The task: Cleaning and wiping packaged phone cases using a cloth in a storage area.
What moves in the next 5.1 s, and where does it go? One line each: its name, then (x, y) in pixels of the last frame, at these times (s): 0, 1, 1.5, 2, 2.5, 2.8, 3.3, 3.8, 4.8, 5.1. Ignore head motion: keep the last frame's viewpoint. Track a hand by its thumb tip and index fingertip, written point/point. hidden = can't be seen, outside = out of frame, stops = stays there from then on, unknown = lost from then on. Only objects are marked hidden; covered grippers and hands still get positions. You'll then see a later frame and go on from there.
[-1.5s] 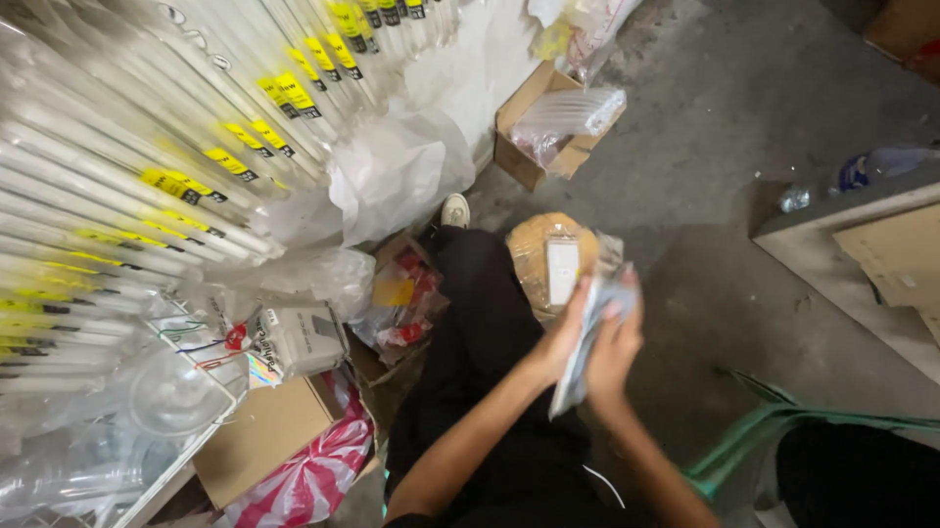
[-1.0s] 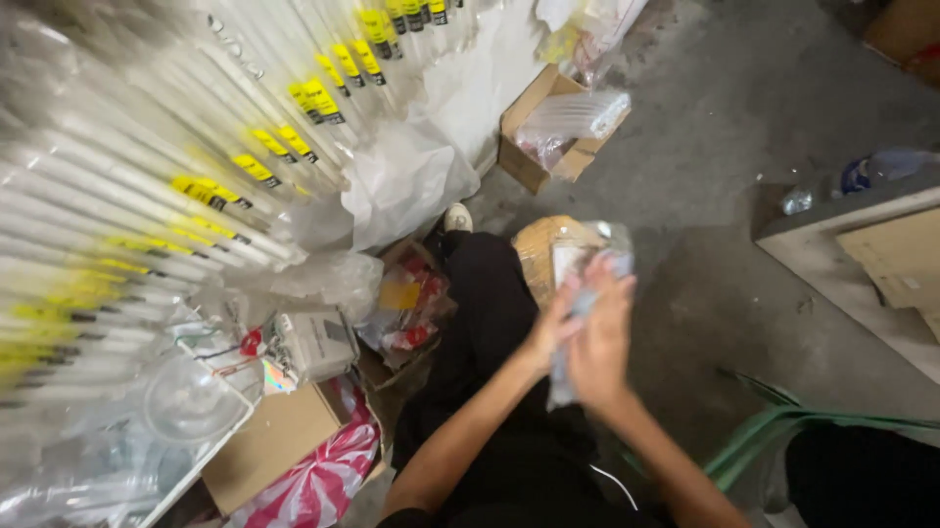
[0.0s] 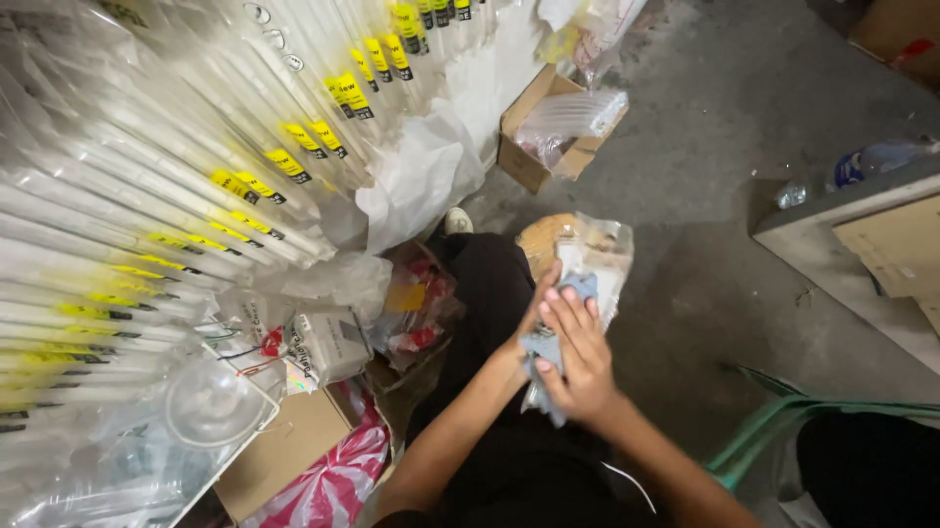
grey-blue cloth: (551, 345) (552, 322) (562, 332) (546, 351) (545, 350) (601, 290) (567, 329) (561, 340) (579, 305) (577, 336)
packaged phone case with white barcode label: (585, 293) (576, 300) (592, 288) (597, 285) (566, 272) (577, 311) (541, 291) (555, 315) (560, 360) (562, 356)
left hand: (549, 292)/(563, 263) (564, 291)/(577, 262) (574, 270)/(594, 254) (552, 264)/(590, 258) (560, 266)/(571, 252) (605, 314)/(595, 251) (508, 240)/(557, 259) (526, 265)/(565, 270) (558, 298)/(579, 295) (564, 294)/(586, 295)
right hand: (537, 354)/(552, 300) (535, 358)/(531, 301) (553, 326)/(572, 267) (535, 349)/(545, 296) (548, 349)/(566, 291) (604, 289)/(625, 252) (562, 335)/(569, 288) (557, 341)/(579, 295) (573, 316)/(600, 271) (576, 350)/(603, 300)

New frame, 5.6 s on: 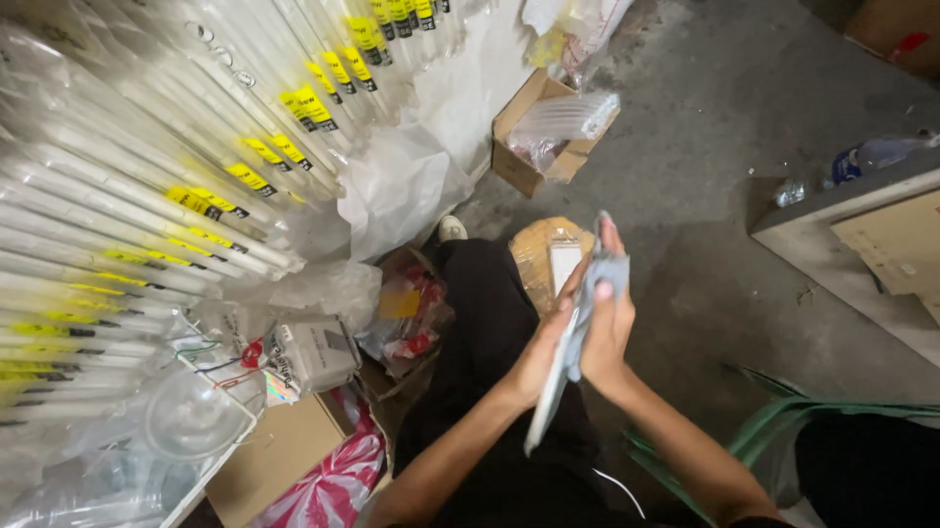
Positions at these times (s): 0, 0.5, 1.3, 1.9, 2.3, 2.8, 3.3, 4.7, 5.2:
grey-blue cloth: (602, 286) (601, 294) (579, 339) (609, 302) (585, 324) (564, 348) (586, 293) (562, 362) (579, 352)
packaged phone case with white barcode label: (562, 359) (558, 357) (558, 335) (574, 357) (557, 363) (558, 346) (563, 349) (566, 321) (555, 310)
left hand: (551, 307)/(569, 285) (564, 287)/(590, 286) (566, 278)/(575, 287) (582, 276)/(593, 255) (570, 277)/(590, 238) (571, 294)/(589, 268) (574, 318)/(589, 272) (565, 289)/(564, 268) (541, 282)/(565, 277)
right hand: (595, 294)/(614, 235) (587, 301)/(610, 245) (572, 360)/(586, 299) (596, 312)/(612, 242) (539, 367)/(574, 301) (557, 355)/(565, 298) (580, 303)/(599, 250) (562, 362)/(568, 315) (584, 342)/(599, 308)

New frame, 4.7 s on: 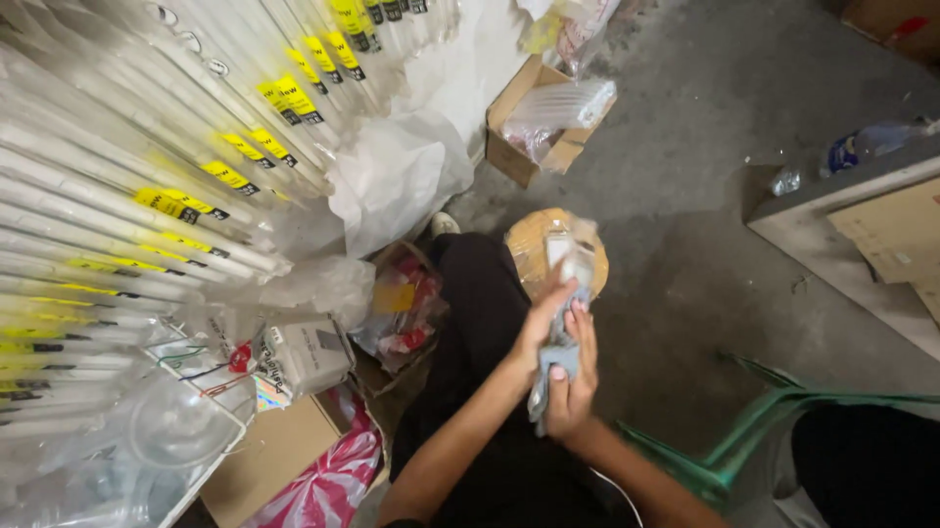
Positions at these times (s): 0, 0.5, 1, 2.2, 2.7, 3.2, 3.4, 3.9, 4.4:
grey-blue cloth: (558, 359) (576, 349) (553, 347) (511, 364) (504, 360) (579, 282) (518, 336) (601, 299) (628, 270)
packaged phone case with white barcode label: (561, 315) (550, 305) (543, 346) (545, 332) (522, 358) (548, 356) (550, 342) (564, 363) (583, 368)
left hand: (561, 283)/(559, 261) (536, 277)/(561, 270) (536, 311)/(562, 268) (518, 313)/(535, 291) (504, 314)/(542, 314) (525, 300)/(563, 306) (530, 284)/(569, 298) (599, 367)/(586, 274) (607, 341)/(610, 273)
right hand: (557, 360)/(565, 311) (580, 339)/(595, 303) (558, 356)/(566, 314) (501, 387)/(501, 331) (509, 366)/(519, 305) (570, 287)/(595, 232) (507, 373)/(504, 324) (595, 319)/(568, 306) (621, 297)/(595, 298)

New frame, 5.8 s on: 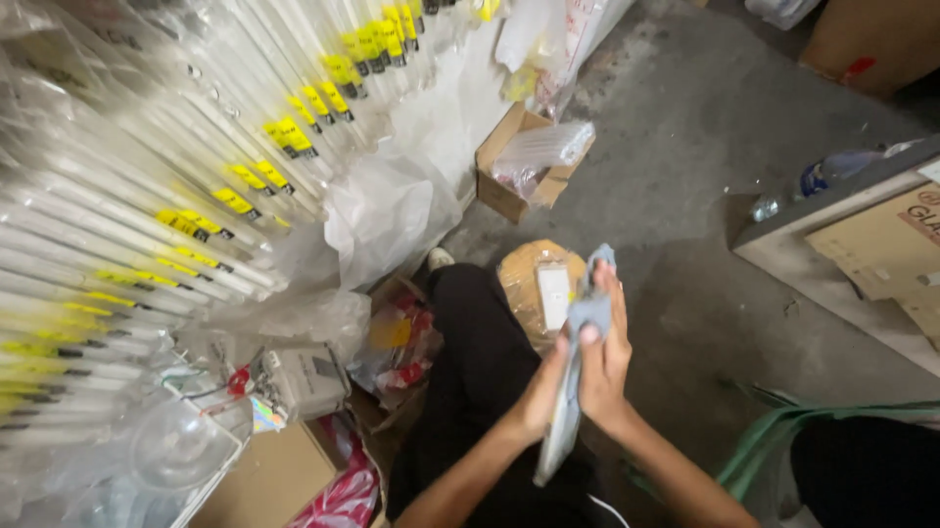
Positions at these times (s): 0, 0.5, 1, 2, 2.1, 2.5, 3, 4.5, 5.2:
grey-blue cloth: (590, 311) (551, 305) (566, 303) (561, 293) (561, 295) (565, 382) (559, 386) (572, 296) (552, 338)
packaged phone case with white barcode label: (564, 396) (559, 393) (549, 384) (546, 376) (545, 369) (521, 340) (543, 366) (539, 371) (536, 379)
left hand: (551, 338)/(588, 322) (534, 338)/(568, 327) (538, 314)/(566, 320) (559, 349)/(560, 315) (553, 341)/(545, 307) (500, 295)/(481, 261) (548, 326)/(542, 279) (563, 327)/(561, 278) (533, 346)/(550, 329)
right hand: (581, 338)/(600, 284) (543, 324)/(551, 275) (562, 313)/(576, 276) (554, 321)/(549, 301) (558, 307)/(550, 296) (566, 368)/(547, 358) (566, 406)/(556, 375) (567, 328)/(554, 320) (549, 358)/(559, 319)

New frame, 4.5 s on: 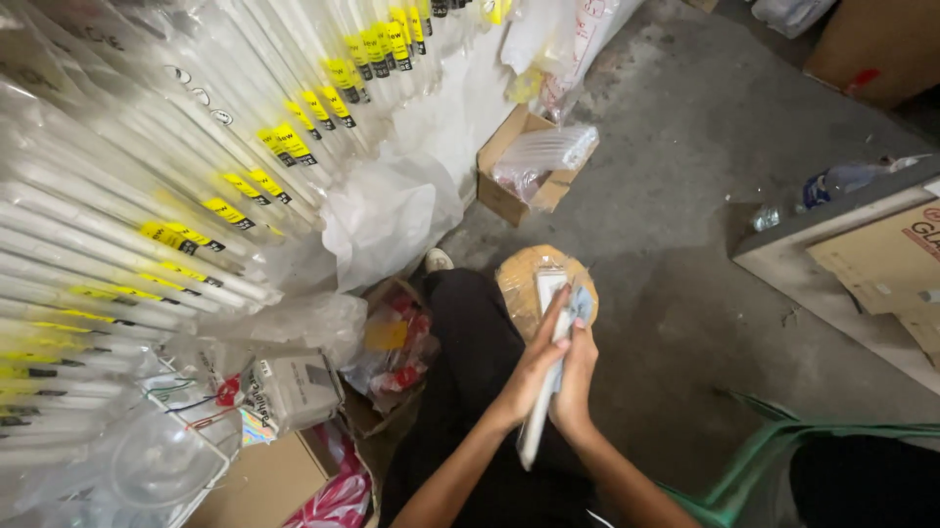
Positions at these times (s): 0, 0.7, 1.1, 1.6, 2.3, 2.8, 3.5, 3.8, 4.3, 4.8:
grey-blue cloth: (579, 305) (558, 349) (536, 368) (557, 330) (527, 416) (559, 384) (567, 335) (535, 392) (552, 377) (548, 358)
packaged phone case with white barcode label: (545, 384) (541, 389) (523, 369) (526, 386) (529, 368) (547, 385) (525, 401) (488, 372) (485, 355) (487, 336)
left hand: (570, 340)/(567, 288) (538, 356)/(555, 337) (526, 328)/(544, 300) (534, 351)/(541, 305) (531, 330)/(541, 294) (552, 340)/(572, 282) (553, 405)/(540, 299) (492, 362)/(489, 306) (493, 386)/(479, 340) (501, 360)/(484, 324)
right hand: (573, 338)/(560, 330) (556, 370)/(565, 329) (538, 377)/(539, 337) (549, 348)/(556, 302) (526, 413)/(539, 353) (547, 393)/(585, 327) (554, 359)/(542, 348) (523, 393)/(522, 372) (536, 377)/(547, 340) (525, 355)/(545, 328)

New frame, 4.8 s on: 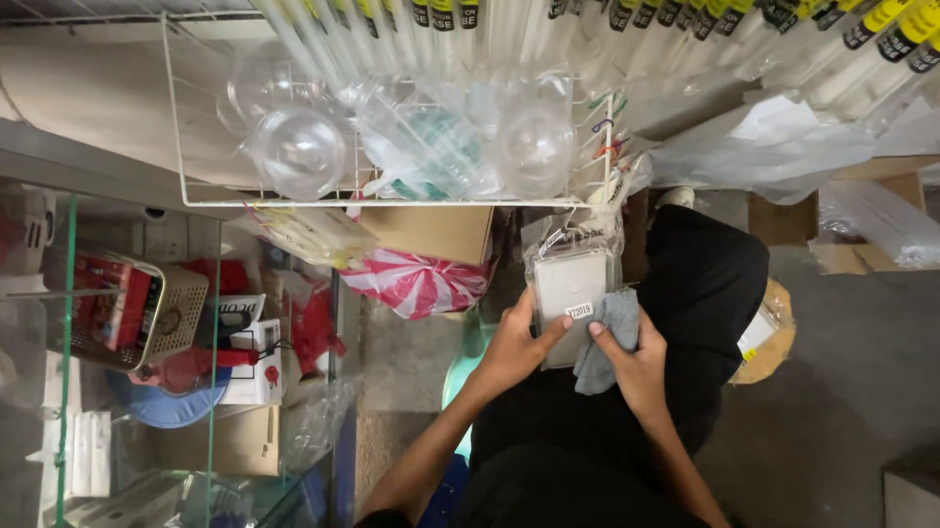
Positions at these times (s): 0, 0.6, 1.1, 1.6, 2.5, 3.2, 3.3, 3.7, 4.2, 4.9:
grey-blue cloth: (608, 336) (591, 315) (662, 254) (624, 266) (617, 328) (566, 359) (600, 326) (582, 338) (618, 277) (579, 345)
packaged phone case with white barcode label: (571, 293) (414, 371) stops
packaged phone case with yellow sticker: (758, 329) (758, 329) (758, 329) (613, 209) (737, 191) (686, 238) (687, 261) (694, 266) (679, 254) (688, 202)
left hand: (574, 323)/(557, 289) (545, 347)/(531, 329) (618, 266)/(612, 255) (570, 266)/(561, 270) (596, 272)/(597, 251) (565, 288)/(586, 290) (579, 299)/(596, 295) (593, 311)/(613, 289) (598, 293)/(597, 250) (570, 277)/(586, 263)
right hand: (587, 329)/(608, 308) (591, 309)/(594, 298) (670, 244)/(667, 250) (610, 261)/(623, 268) (604, 328)/(608, 315) (554, 357)/(574, 306) (589, 316)/(623, 270) (578, 339)/(602, 286) (606, 288)/(633, 232) (586, 332)/(604, 283)

